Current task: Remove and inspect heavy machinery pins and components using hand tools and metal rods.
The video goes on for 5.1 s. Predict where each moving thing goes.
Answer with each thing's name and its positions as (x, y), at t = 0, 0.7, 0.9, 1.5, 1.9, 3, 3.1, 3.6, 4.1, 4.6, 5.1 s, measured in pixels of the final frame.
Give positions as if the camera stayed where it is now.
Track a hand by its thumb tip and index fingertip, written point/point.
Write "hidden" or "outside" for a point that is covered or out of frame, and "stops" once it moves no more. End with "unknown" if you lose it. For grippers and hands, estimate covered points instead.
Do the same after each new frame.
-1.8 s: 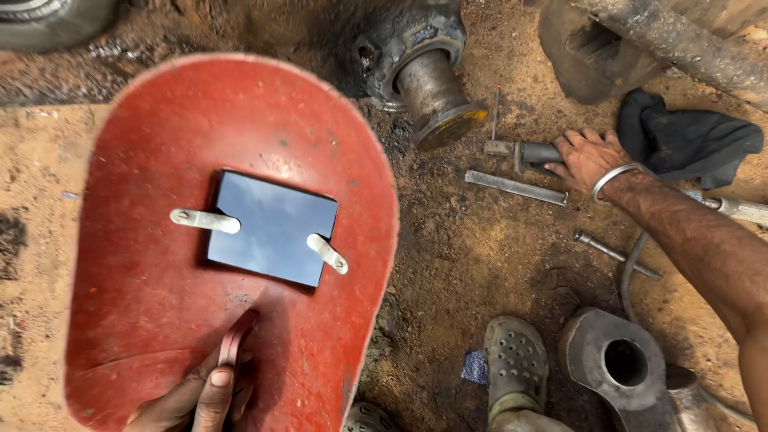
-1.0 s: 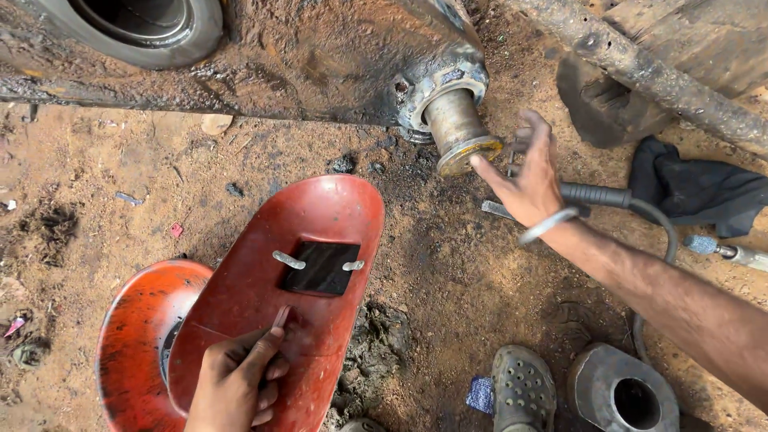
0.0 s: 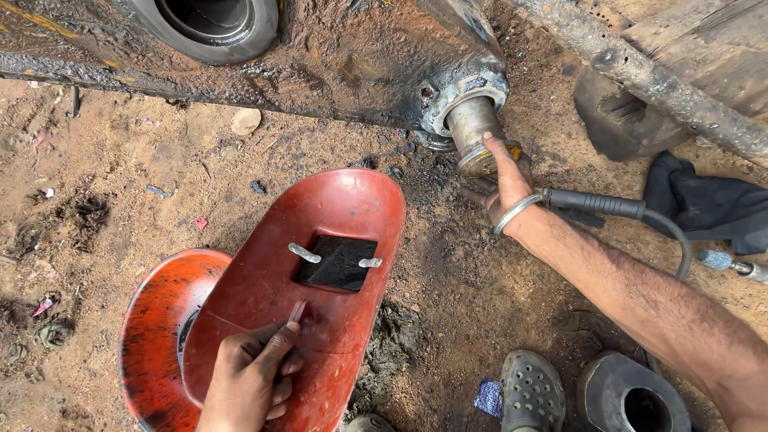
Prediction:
red welding shield: (300, 300) (321, 302) (322, 303) (331, 294) (340, 287) (346, 281) (350, 282) (347, 262) (340, 249) (336, 290) (350, 282)
flanged steel pin: (480, 137) (477, 144) (487, 148) (496, 163) (485, 148) (491, 173) (488, 173) (498, 160) (502, 147) (519, 171) (505, 162)
left hand: (292, 322)/(302, 348) (311, 320)/(315, 352) (314, 325)/(329, 338) (323, 316)/(337, 328) (333, 300)/(340, 327) (339, 296)/(347, 316) (341, 299)/(349, 319) (338, 285)/(345, 306) (336, 269)/(344, 289) (332, 319)/(335, 320) (345, 300)/(347, 331)
right hand: (487, 140)/(504, 145) (483, 143)/(500, 152) (493, 156)/(514, 160) (501, 185)/(543, 185) (486, 151)/(504, 156) (498, 200)/(533, 196) (496, 201)/(523, 200) (550, 184)/(560, 177) (542, 152)/(558, 143) (600, 186)/(621, 160) (609, 247)/(627, 218)

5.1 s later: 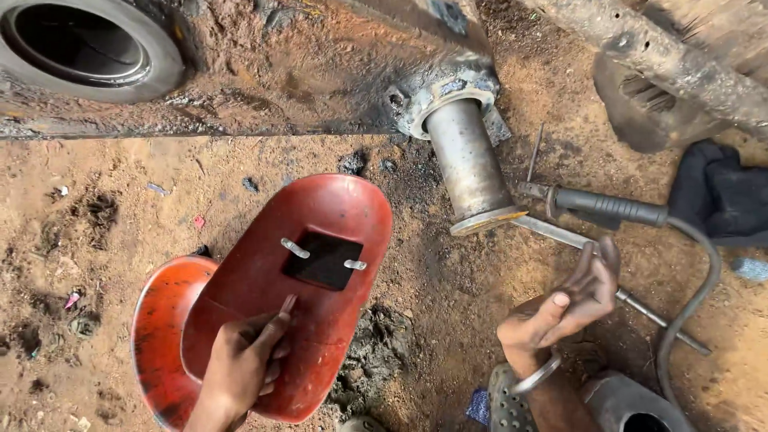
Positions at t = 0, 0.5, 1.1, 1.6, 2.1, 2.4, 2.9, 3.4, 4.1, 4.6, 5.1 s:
red welding shield: (290, 296) (296, 291) (299, 304) (289, 311) (282, 316) (280, 324) (282, 314) (283, 324) (279, 330) (279, 331) (293, 315)
flanged steel pin: (470, 166) (470, 166) (470, 166) (470, 166) (470, 166) (470, 166) (470, 166) (470, 166) (470, 166) (470, 166) (456, 143)
flat metal bar: (554, 233) (554, 233) (547, 232) (586, 332) (526, 354) (522, 394) (517, 287) (537, 382) (528, 377) (522, 289) (541, 297)
left hand: (283, 316)/(285, 348) (289, 316)/(302, 326) (291, 316)/(302, 333) (283, 325)/(287, 352) (280, 326)/(275, 363) (276, 340)/(279, 353) (274, 331)/(267, 365) (278, 335)/(277, 359) (273, 343)/(261, 379) (275, 342)/(260, 380) (285, 329)/(277, 362)
right hand: (562, 283)/(592, 247) (522, 217)/(546, 189) (546, 247)/(561, 214) (540, 326)/(546, 316) (515, 355)/(519, 344) (518, 410)/(527, 399) (522, 325)/(524, 312) (517, 367)/(525, 356) (510, 373)/(518, 363) (522, 300)/(528, 286) (479, 170)/(529, 155)

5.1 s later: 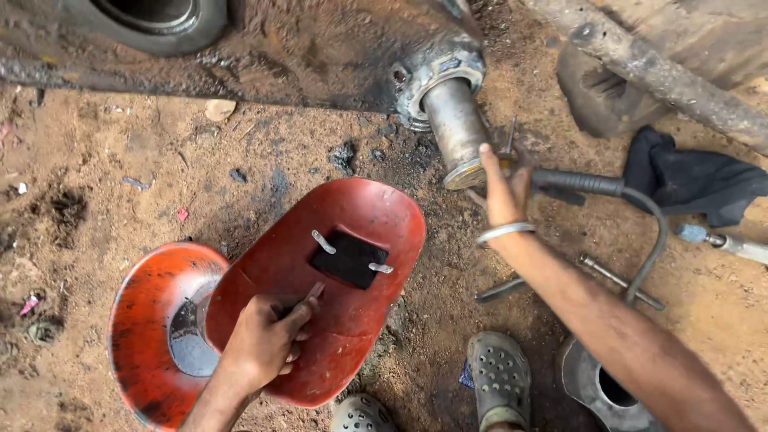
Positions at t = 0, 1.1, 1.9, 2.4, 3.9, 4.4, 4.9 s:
red welding shield: (318, 290) (317, 260) (327, 269) (321, 273) (314, 290) (334, 265) (336, 257)
flanged steel pin: (461, 132) (461, 105) (463, 105) (461, 106) (483, 118) (488, 126) (475, 125)
left hand: (312, 303)/(305, 336) (310, 271)/(319, 286) (322, 278)/(329, 297) (314, 282)/(320, 301) (310, 319)/(310, 311) (334, 270)/(338, 282) (334, 265)/(322, 295)
right hand: (480, 155)/(517, 145) (459, 112)/(489, 109) (487, 99)/(507, 94) (464, 91)/(508, 96) (535, 157)/(554, 146) (547, 176)/(553, 163) (527, 145)/(565, 115)

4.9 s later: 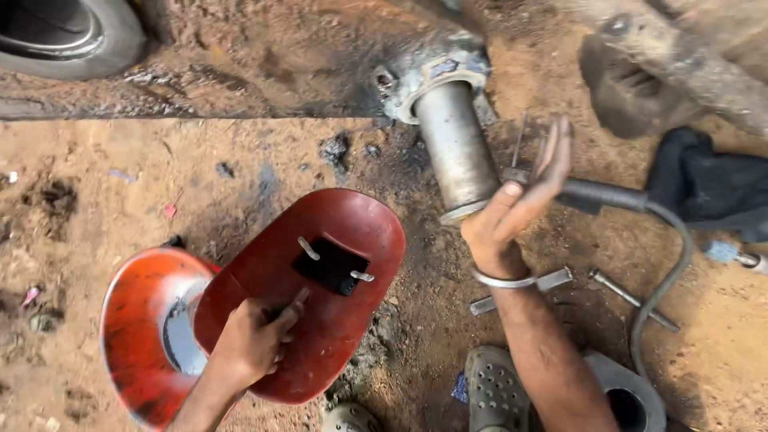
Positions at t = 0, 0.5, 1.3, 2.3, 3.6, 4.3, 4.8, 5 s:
red welding shield: (302, 294) (306, 305) (289, 305) (290, 339) (305, 360) (300, 367) (304, 371) (304, 374)
flat metal bar: (521, 292) (521, 292) (525, 292) (499, 388) (494, 308) (499, 297) (497, 352) (495, 283)
left hand: (298, 305)/(284, 339) (297, 326)/(306, 326) (285, 324)/(295, 327) (285, 354)/(274, 368) (293, 388)/(296, 363) (290, 391)/(290, 380) (294, 405)/(291, 386) (291, 411)/(295, 387)
right hand: (522, 188)/(577, 148) (490, 376)/(485, 361) (543, 320)/(538, 290) (477, 424)/(488, 411) (489, 318)/(492, 303) (493, 307)/(496, 291) (485, 354)/(493, 341) (489, 281)/(488, 268)

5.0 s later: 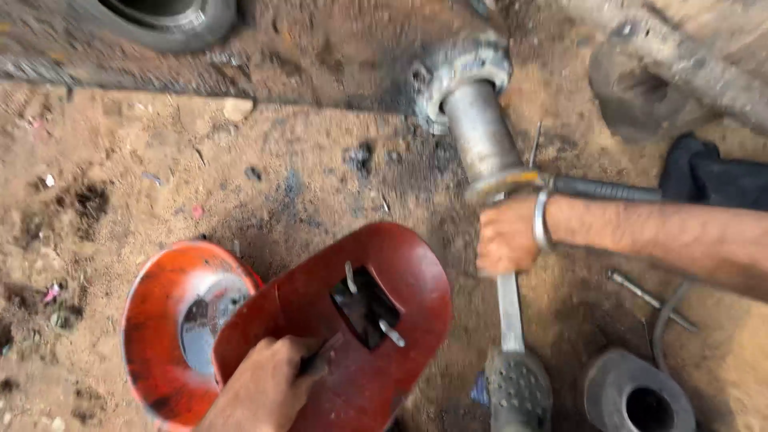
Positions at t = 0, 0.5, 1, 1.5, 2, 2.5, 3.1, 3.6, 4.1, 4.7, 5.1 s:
red welding shield: (336, 335) (328, 325) (330, 317) (342, 303) (344, 299) (340, 312) (326, 330) (315, 335) (317, 310) (309, 344) (308, 355)
flanged steel pin: (486, 140) (486, 140) (486, 140) (478, 115) (481, 104) (472, 108) (465, 105) (471, 101) (463, 117) stops
flat metal bar: (506, 274) (507, 262) (515, 284) (517, 298) stops
welding electrode holder with cable: (596, 190) (596, 190) (596, 190) (596, 190) (596, 190) (596, 190) (596, 190) (596, 190) (598, 174) (670, 288) (668, 292)
left hand: (326, 366)/(327, 348) (318, 350)/(315, 337) (320, 344)/(316, 332) (329, 334)/(336, 307) (331, 335)/(336, 308) (329, 338)/(319, 336) (326, 336)/(309, 337) (330, 343)/(308, 348) (326, 346)/(313, 324) (318, 362)/(294, 364) (324, 369)/(300, 366)
right hand: (503, 263)/(502, 251) (502, 247)/(505, 236) (503, 261)/(512, 245) (502, 128)/(516, 129) (490, 119)/(520, 118) (447, 125)/(490, 106) (442, 124)/(483, 100) (448, 124)/(504, 92) (612, 182)/(621, 157) (701, 310)/(716, 287) (683, 315)/(708, 275)

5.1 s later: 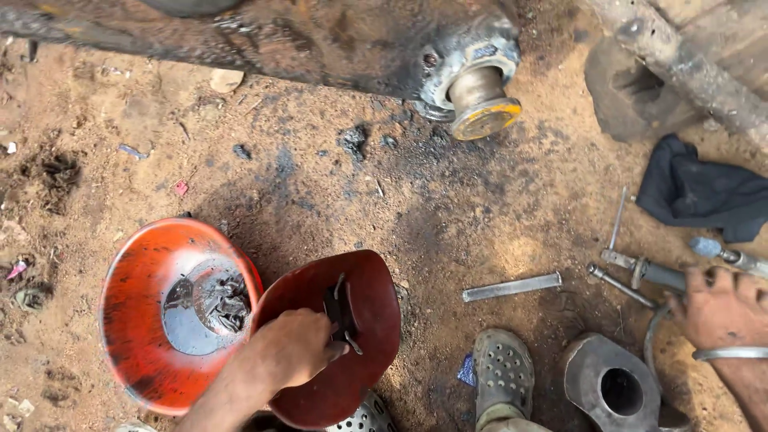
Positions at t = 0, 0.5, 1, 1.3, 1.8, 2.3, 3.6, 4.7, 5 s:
red welding shield: (326, 336) (334, 346) (301, 368) (293, 368) (306, 346) (334, 341) (346, 347) (334, 355) (335, 345)
flat metal bar: (512, 287) (512, 287) (521, 283) (534, 297) (519, 282) (545, 80) (547, 63) (510, 96) (507, 90)
welding electrode holder with cable: (662, 275) (660, 241) stops
left hand: (344, 350)/(317, 348) (343, 382)/(321, 368) (293, 401)/(287, 388) (290, 408)/(274, 395) (297, 388)/(289, 365) (309, 371)/(299, 367) (323, 385)/(315, 376) (314, 390)/(309, 387) (319, 382)/(311, 383)
right hand: (669, 296)/(692, 260) (544, 338)/(513, 301) (552, 296)/(547, 282) (565, 311)/(547, 282) (529, 302)/(537, 297) (564, 112)/(561, 67) (556, 112)/(558, 65) (530, 130)/(525, 88) (522, 134)/(512, 98)

